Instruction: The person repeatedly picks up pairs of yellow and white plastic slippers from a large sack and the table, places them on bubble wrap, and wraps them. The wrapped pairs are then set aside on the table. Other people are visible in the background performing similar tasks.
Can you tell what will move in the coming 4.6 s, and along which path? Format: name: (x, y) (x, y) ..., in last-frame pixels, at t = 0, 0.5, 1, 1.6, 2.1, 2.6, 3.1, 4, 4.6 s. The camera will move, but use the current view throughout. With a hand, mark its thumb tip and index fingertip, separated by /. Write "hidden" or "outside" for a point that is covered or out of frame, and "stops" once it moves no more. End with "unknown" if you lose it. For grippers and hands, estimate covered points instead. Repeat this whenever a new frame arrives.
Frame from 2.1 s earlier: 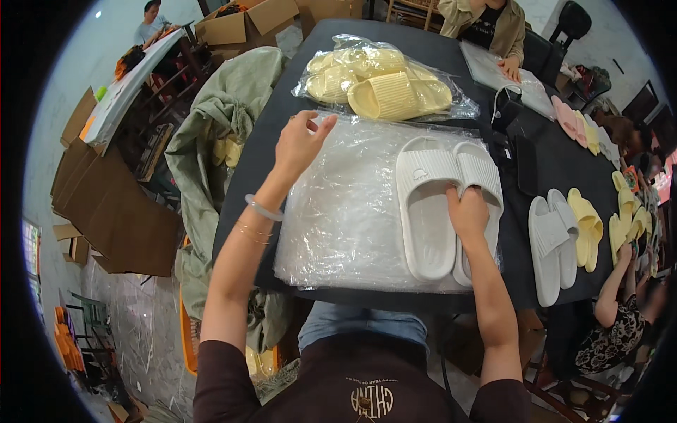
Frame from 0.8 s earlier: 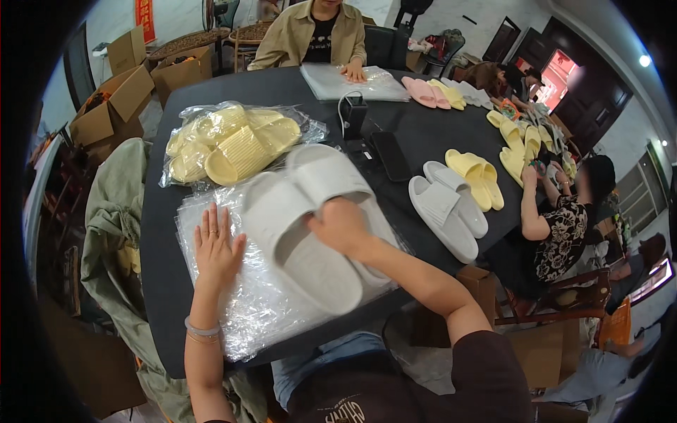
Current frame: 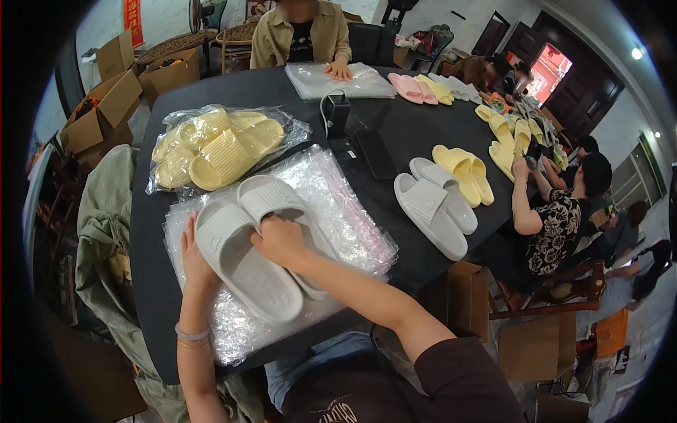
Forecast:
pair of white slippers: (264, 243) (273, 242) (284, 240) (284, 240) (284, 240) (274, 241) (292, 231) (235, 254) (377, 239)
left hand: (222, 245)/(210, 218) (166, 222)/(159, 206) (208, 237)/(182, 225) (212, 231)/(187, 213) (188, 228)/(176, 207) (197, 238)/(188, 212) (202, 234)/(182, 217) (194, 240)/(182, 218) unknown
right hand: (251, 234)/(264, 232) (245, 237)/(260, 226) (195, 265)/(199, 223) (187, 257)/(189, 213) (229, 251)/(241, 227) (246, 250)/(263, 225) (273, 219)/(287, 216) (233, 244)/(244, 233) (388, 225)/(388, 218)

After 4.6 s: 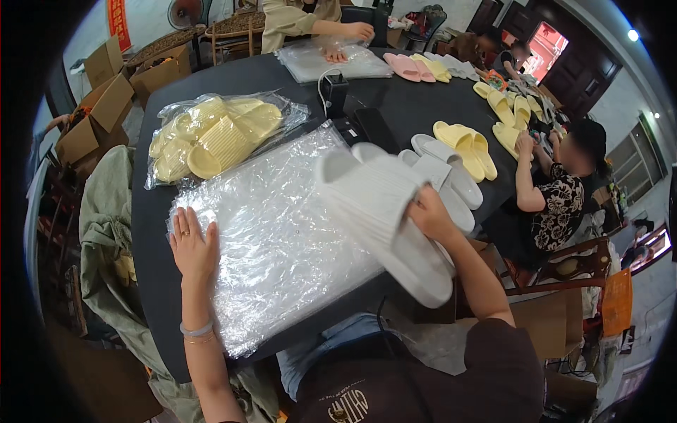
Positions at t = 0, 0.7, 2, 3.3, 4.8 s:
pair of white slippers: (386, 217) (481, 153) (490, 148) stops
right hand: (396, 203)/(395, 195) (447, 175)/(455, 168) (240, 203)/(231, 187) (239, 195)/(232, 185) (242, 176)/(237, 167)

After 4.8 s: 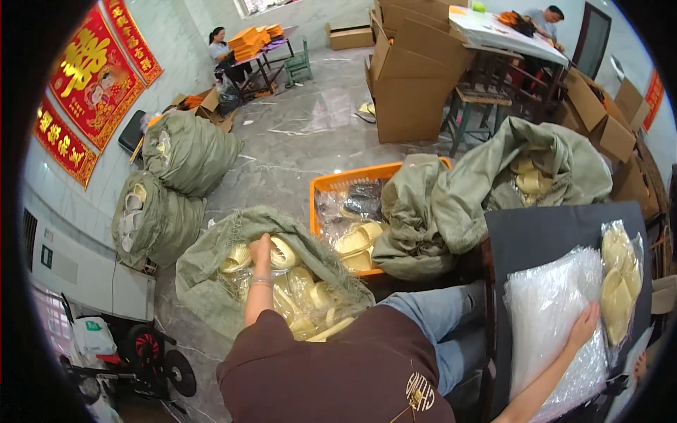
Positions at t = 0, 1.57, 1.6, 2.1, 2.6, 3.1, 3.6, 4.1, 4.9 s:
pair of yellow slippers: (260, 255) (605, 309) (600, 315) (579, 338) stops
clear plastic slipper bag: (260, 257) (604, 310) (599, 316) (576, 344) (572, 347) (569, 344) (563, 343) (568, 343) (569, 343)
left hand: (267, 234)/(263, 242) (587, 251)/(589, 240) (579, 262)/(583, 246) (557, 306)/(572, 292) (551, 312)/(565, 293) (552, 313)/(568, 288) (547, 319)/(563, 291) (535, 332)/(566, 298) (532, 337)/(563, 296)
right hand: (589, 309)/(594, 304) (635, 348)/(630, 326) (628, 358)/(622, 342) (585, 351)/(599, 348) (533, 421)/(539, 419) (589, 396)/(591, 399) (586, 399)/(585, 399) (588, 386)/(556, 385) (568, 412)/(569, 400)

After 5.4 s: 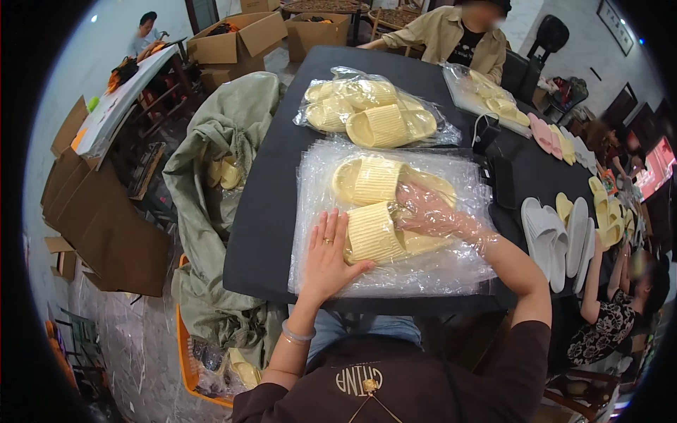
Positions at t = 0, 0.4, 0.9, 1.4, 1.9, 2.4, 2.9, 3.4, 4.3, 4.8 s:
pair of yellow slippers: (391, 208) (384, 220) (377, 207) (378, 211) (375, 211) (379, 215) (419, 210) (548, 183) (408, 214) (455, 223)
left hand: (371, 264)/(342, 214) (326, 249)/(318, 233) (311, 257)/(296, 251) (319, 233)/(313, 221) (325, 153)/(316, 160) (328, 178)/(311, 161) (340, 207)/(331, 186) (343, 216)/(334, 188) (354, 219)/(330, 187) (351, 216)/(330, 188)
right hand: (399, 218)/(395, 193) (388, 221)/(374, 204) (382, 215)/(373, 198) (382, 214)/(372, 198) (378, 218)/(369, 200) (373, 218)/(367, 205) (419, 218)/(416, 207) (550, 185)/(556, 173) (405, 201)/(415, 210) (456, 209)/(464, 218)

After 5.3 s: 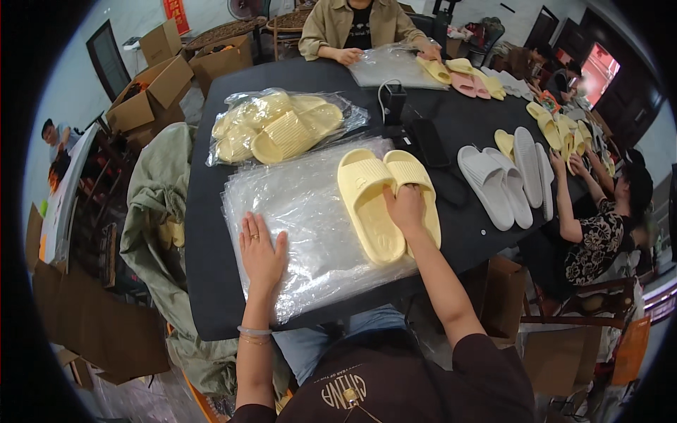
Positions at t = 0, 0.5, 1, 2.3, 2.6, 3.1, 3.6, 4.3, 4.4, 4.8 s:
pair of yellow slippers: (388, 203) (308, 213) (355, 190) (358, 187) (358, 187) (342, 198) (342, 181) (362, 178) (365, 172) (330, 199)
left hand: (282, 236)/(256, 217) (282, 240)/(263, 218) (276, 238)/(252, 219) (274, 242)/(253, 222) (264, 238)/(248, 219) (264, 241)/(250, 223) stops
right hand: (385, 187)/(398, 185) (297, 206)/(306, 200) (335, 183)/(349, 178) (335, 189)/(348, 177) (336, 187)/(347, 177) (321, 204)/(329, 195) (331, 193)/(335, 187) (344, 179)/(352, 177) (342, 179)/(349, 175) (309, 214)/(317, 199)

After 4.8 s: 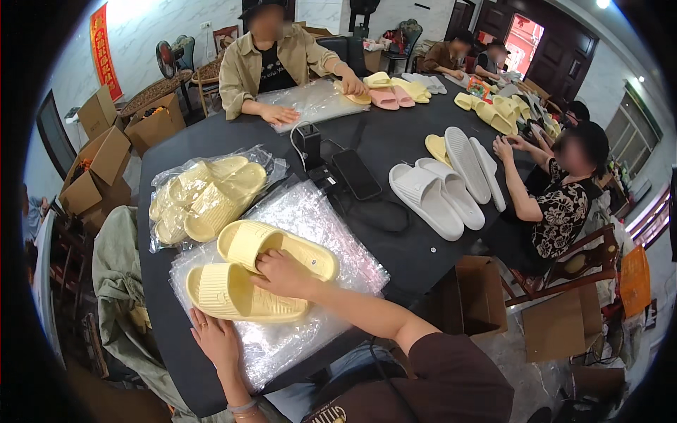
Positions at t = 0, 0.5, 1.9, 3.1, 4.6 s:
pair of yellow slippers: (261, 272) (264, 263) (306, 275) (438, 167) (438, 167)
right hand: (254, 283)/(258, 265) (249, 266)/(260, 252) (292, 270)/(301, 256) (279, 226)/(270, 219) (219, 271)/(209, 284)

